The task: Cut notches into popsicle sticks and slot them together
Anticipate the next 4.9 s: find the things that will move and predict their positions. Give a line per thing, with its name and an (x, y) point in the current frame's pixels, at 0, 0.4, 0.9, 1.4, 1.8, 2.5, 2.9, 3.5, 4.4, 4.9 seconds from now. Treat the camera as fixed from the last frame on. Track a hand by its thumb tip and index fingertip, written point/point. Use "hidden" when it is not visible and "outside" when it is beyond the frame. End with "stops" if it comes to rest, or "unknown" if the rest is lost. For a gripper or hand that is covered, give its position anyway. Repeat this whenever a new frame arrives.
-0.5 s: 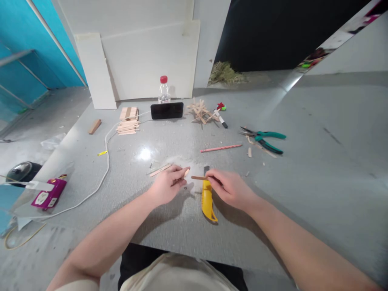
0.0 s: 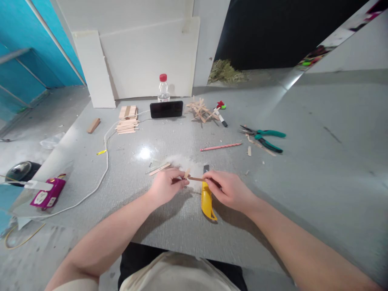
notched popsicle stick: (186, 175) (183, 176) (186, 177) (187, 178) (190, 180) (187, 178) (187, 180) (196, 186) (202, 182) (211, 188)
short popsicle stick: (197, 179) (194, 182) (195, 180) (196, 179) (196, 181) (202, 174) (203, 163) (183, 156) stops
notched popsicle stick: (159, 169) (159, 169) (159, 169) (159, 169) (159, 169) (159, 169) (159, 169) (159, 169) (165, 169) (198, 189)
left hand: (188, 182)/(187, 181) (186, 182)/(184, 183) (186, 181)/(187, 181) (185, 181)/(186, 179) (188, 185)/(190, 184) (185, 183)/(187, 180) (187, 183)/(186, 182) (193, 193)/(195, 191) (174, 180)/(178, 181) (188, 187)/(194, 189)
right hand: (207, 180)/(205, 184) (206, 184)/(204, 188) (205, 183)/(204, 186) (207, 182)/(202, 181) (211, 184)/(203, 184) (213, 177)/(207, 177) (211, 168)/(203, 165) (195, 186)/(194, 187) (202, 175)/(201, 173) (210, 177)/(198, 171)

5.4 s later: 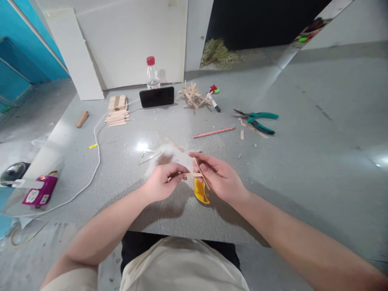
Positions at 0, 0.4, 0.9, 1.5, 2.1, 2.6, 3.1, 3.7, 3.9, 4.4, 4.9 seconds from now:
yellow utility knife: (199, 187) (199, 187) (199, 187) (199, 187) (199, 187) (199, 187) (199, 187) (200, 174) (202, 169) stops
notched popsicle stick: (202, 174) (202, 173) (200, 171) (189, 175) (192, 181) (194, 173) (205, 153) (212, 148) stops
notched popsicle stick: (190, 175) (191, 174) (188, 172) (180, 175) (186, 182) (179, 168) (172, 164) (169, 162) (171, 159) (170, 155) (172, 156)
left hand: (182, 176)/(188, 176) (183, 175)/(188, 176) (183, 173)/(186, 176) (184, 177)/(187, 174) (191, 186)/(193, 180) (182, 172)/(182, 174) (171, 166)/(172, 163) (169, 159)/(181, 162) (177, 171)/(184, 155) (168, 159)/(169, 163) (168, 161)/(174, 160)
right hand: (198, 166)/(188, 157) (202, 166)/(196, 163) (197, 177)/(200, 176) (187, 181)/(189, 182) (193, 182)/(189, 185) (200, 173)/(195, 178) (214, 154)/(212, 158) (189, 189)/(194, 172) (205, 181)/(198, 167) (218, 178)/(202, 163) (218, 178)/(197, 168)

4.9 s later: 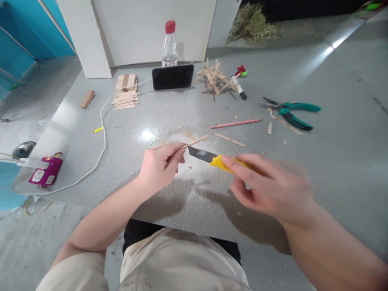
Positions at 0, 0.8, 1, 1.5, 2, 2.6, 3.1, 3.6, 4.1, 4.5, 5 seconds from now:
yellow utility knife: (226, 162) (227, 164) (227, 164) (228, 163) (227, 162) (223, 161) (249, 151) (245, 152) (243, 154) (246, 157) (247, 155)
notched popsicle stick: (188, 145) (188, 148) (188, 148) (188, 148) (187, 147) (182, 149) (201, 162) (203, 173) (203, 178) (203, 180) (206, 182)
left hand: (182, 151)/(189, 150) (183, 154)/(190, 151) (184, 154)/(190, 151) (183, 153)/(188, 151) (182, 154)/(190, 150) (175, 151)/(180, 151) (198, 167)/(203, 161) (204, 168)/(203, 171) (207, 172)/(200, 177) (211, 179)/(199, 180) (193, 173)/(191, 177)
right hand: (239, 174)/(219, 161) (237, 174)/(222, 161) (237, 173)/(223, 160) (234, 170)/(222, 161) (233, 173)/(218, 157) (229, 170)/(217, 163) (222, 164)/(228, 149) (217, 167)/(220, 152) (213, 170)/(217, 156) (215, 175)/(219, 161) (218, 173)/(221, 157)

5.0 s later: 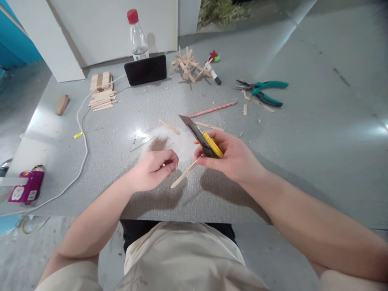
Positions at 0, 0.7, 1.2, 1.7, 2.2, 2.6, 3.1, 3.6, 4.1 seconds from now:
yellow utility knife: (206, 141) (209, 146) (195, 155) (194, 157) (193, 159) (192, 159) (189, 162) (192, 157) (190, 162)
notched popsicle stick: (186, 173) (187, 163) (157, 138) (162, 138) (161, 139) (160, 137) stops
left hand: (174, 166)/(173, 170) (185, 169)/(182, 169) (158, 144)/(158, 142) (159, 146)/(158, 145) (156, 147)/(159, 148) (156, 145)/(159, 145) stops
right hand: (195, 162)/(196, 146) (196, 155)/(198, 142) (194, 165)/(185, 148) (194, 165)/(183, 145) (192, 166)/(180, 147) (190, 167)/(179, 148) (187, 170)/(176, 148) (192, 165)/(182, 145) (189, 169)/(177, 148)

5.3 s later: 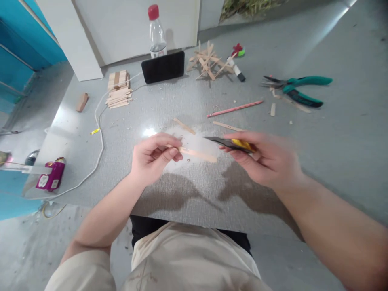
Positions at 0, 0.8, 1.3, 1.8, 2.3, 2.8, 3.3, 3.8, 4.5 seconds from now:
yellow utility knife: (236, 145) (219, 157) (218, 159) (215, 162) (216, 166) (215, 163) (216, 167) (219, 164) (218, 164)
notched popsicle stick: (187, 150) (193, 168) (193, 169) (193, 168) (194, 173) (192, 169) (190, 174) (192, 174) (194, 173)
left hand: (178, 152)/(178, 149) (185, 166)/(186, 163) (187, 169)/(187, 164) (186, 167)/(187, 165) (188, 171)/(188, 168) (187, 167)/(187, 166) (190, 174)/(187, 169) stops
right hand: (229, 151)/(222, 138) (221, 161)/(210, 156) (220, 163)/(208, 156) (217, 165)/(202, 160) (217, 170)/(201, 165) (217, 165)/(202, 159) (218, 169)/(202, 166) (222, 165)/(207, 161) (220, 166)/(206, 162)

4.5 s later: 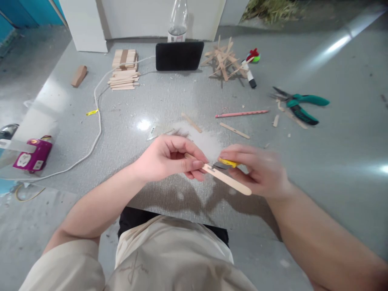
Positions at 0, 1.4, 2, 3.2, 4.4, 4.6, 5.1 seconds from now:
yellow utility knife: (229, 163) hidden hidden hidden hidden (258, 160) (242, 166)
notched popsicle stick: (211, 169) (225, 193) (220, 195) (220, 192) (213, 173) (207, 151) (202, 142)
left hand: (212, 167)/(203, 164) (227, 193)/(218, 188) (216, 195)/(214, 192) (215, 196)/(213, 191) (211, 174)/(207, 171) (205, 153)/(198, 150) (200, 147)/(202, 151)
right hand: (227, 166)/(219, 159) (232, 193)/(218, 194) (227, 198)/(218, 199) (228, 198)/(217, 198) (234, 175)/(227, 181) (240, 153)/(234, 154) (230, 162)/(227, 165)

